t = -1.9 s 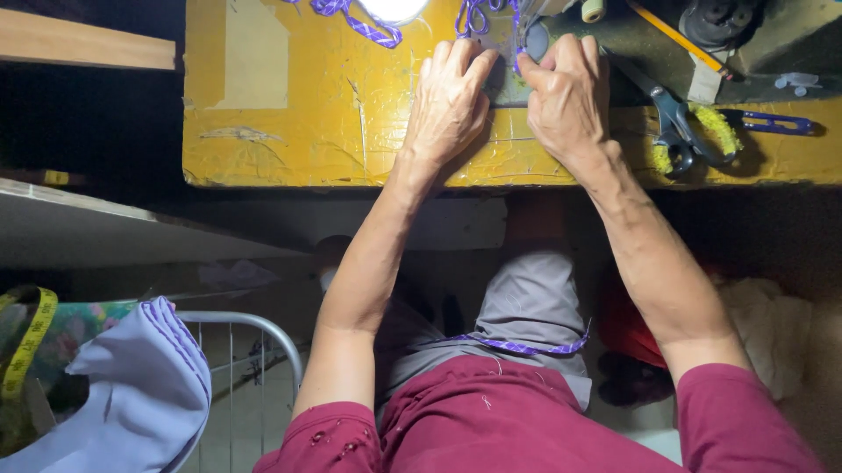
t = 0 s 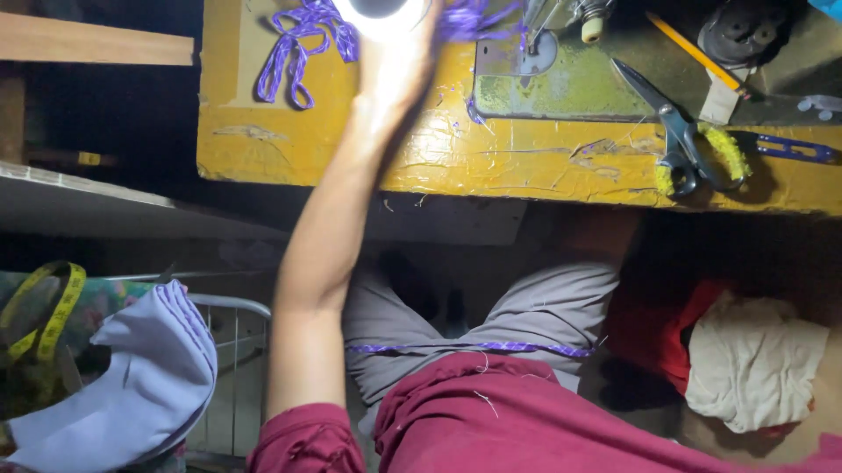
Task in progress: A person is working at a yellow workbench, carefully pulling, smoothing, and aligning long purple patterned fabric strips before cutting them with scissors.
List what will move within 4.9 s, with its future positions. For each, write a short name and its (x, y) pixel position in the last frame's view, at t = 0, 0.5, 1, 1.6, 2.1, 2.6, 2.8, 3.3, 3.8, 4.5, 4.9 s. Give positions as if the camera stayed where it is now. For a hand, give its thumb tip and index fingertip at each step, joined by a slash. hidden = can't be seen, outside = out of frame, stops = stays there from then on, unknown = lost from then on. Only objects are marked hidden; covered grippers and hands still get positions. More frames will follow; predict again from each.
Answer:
long purple patterned fabric strip: (335, 33) (271, 61) (266, 85) (251, 117) (248, 128) (241, 144) (238, 149) (408, 174) (463, 175) (481, 224) (479, 215)
scissors with yellow-wrapped handles: (679, 129) (679, 129) (679, 129) (664, 138) (575, 213) (513, 206) (497, 221) (587, 235) (552, 255) (537, 283) (499, 323)
left hand: (422, 9)/outside (283, 105)/(283, 79) (475, 59)/(480, 67) (396, 131)/(399, 142) (427, 142)/(424, 147) (447, 200)/(449, 204) (477, 239)/(478, 240) (395, 186)/(398, 149) unknown

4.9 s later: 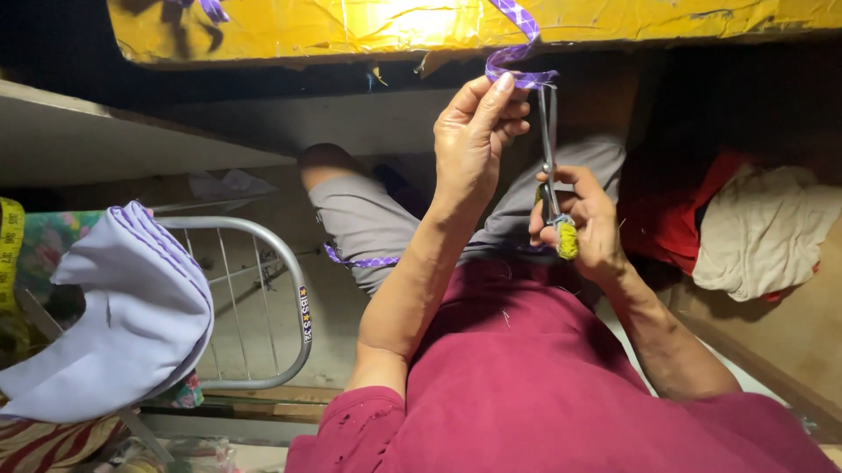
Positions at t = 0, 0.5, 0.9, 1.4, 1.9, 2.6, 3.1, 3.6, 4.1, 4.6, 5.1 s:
long purple patterned fabric strip: (516, 50) (518, 55) (522, 84) (534, 100) (539, 101) (541, 107) (541, 115) (541, 109) (537, 108) (538, 116) (529, 114)
scissors with yellow-wrapped handles: (551, 184) (544, 170) (571, 201) (577, 210) (584, 208) (584, 208) (583, 214) (578, 209) (580, 209) (575, 208) (571, 205)
left hand: (508, 84)/(511, 79) (512, 91)/(516, 92) (519, 123)/(527, 132) (537, 139)/(539, 150) (546, 145)/(549, 146) (551, 150)/(548, 154) (550, 154)/(549, 158) (553, 158)/(550, 162) (548, 150)/(547, 153) (548, 159)/(549, 165) (552, 166)/(551, 171)
right hand: (539, 226)/(544, 178) (529, 222)/(541, 168) (567, 255)/(571, 201) (575, 262)/(578, 206) (579, 253)/(583, 203) (575, 257)/(582, 203) (574, 263)/(585, 207) (572, 254)/(579, 205) (572, 256)/(581, 208) (562, 251)/(576, 203) (559, 251)/(573, 201)

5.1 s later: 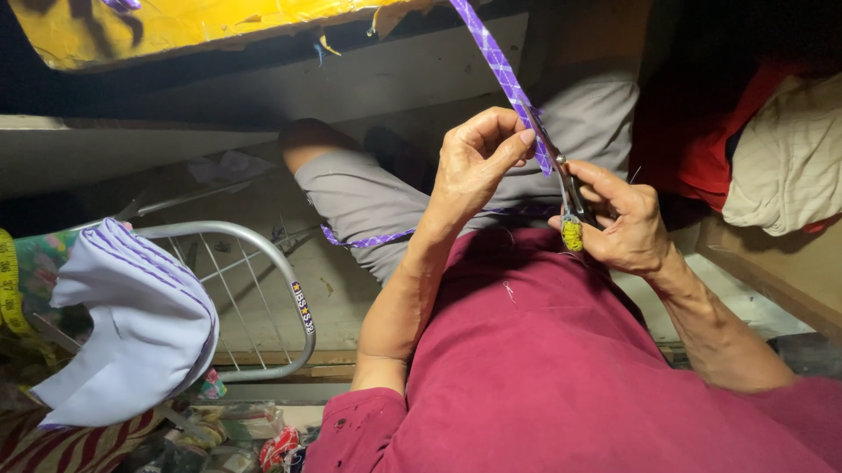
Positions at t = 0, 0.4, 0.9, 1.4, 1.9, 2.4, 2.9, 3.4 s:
long purple patterned fabric strip: (501, 70) (494, 68) (489, 74) (480, 79) (473, 81) (458, 80) (454, 80) (462, 78)
scissors with yellow-wrapped handles: (562, 171) (560, 174) (559, 176) (556, 174) (549, 173) (546, 174) (544, 179) (541, 179)
left hand: (533, 130)/(533, 135) (522, 120)/(523, 123) (516, 118)/(516, 120) (521, 132)/(519, 137) (514, 133)/(513, 141) (500, 126)/(499, 131) (498, 135)/(498, 142) (493, 130)/(493, 130)
right hand: (552, 222)/(565, 163) (552, 223)/(560, 166) (556, 225)/(561, 171) (549, 221)/(553, 170) (564, 220)/(550, 167) (562, 221)/(542, 167) (551, 230)/(543, 176) (558, 227)/(539, 174)

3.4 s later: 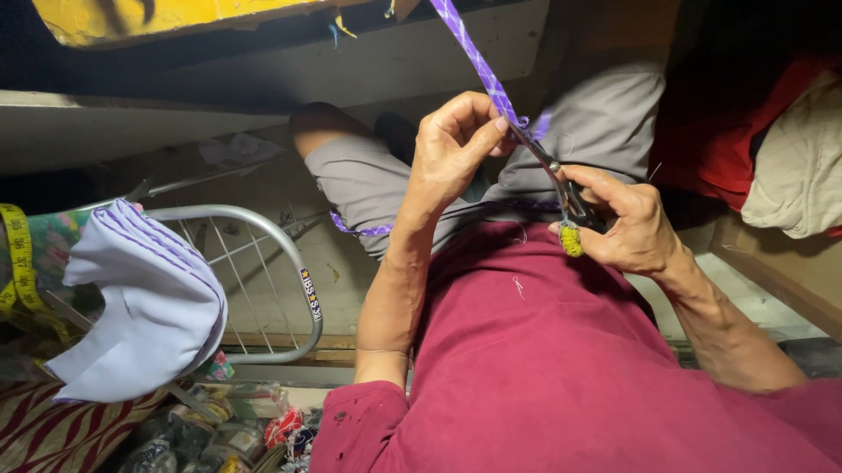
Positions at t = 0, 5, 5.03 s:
long purple patterned fabric strip: (482, 67) (78, 362) (88, 339)
left hand: (511, 123)/(511, 122) (5, 399)/outside (9, 385)/outside
right hand: (572, 225)/(557, 170) outside outside

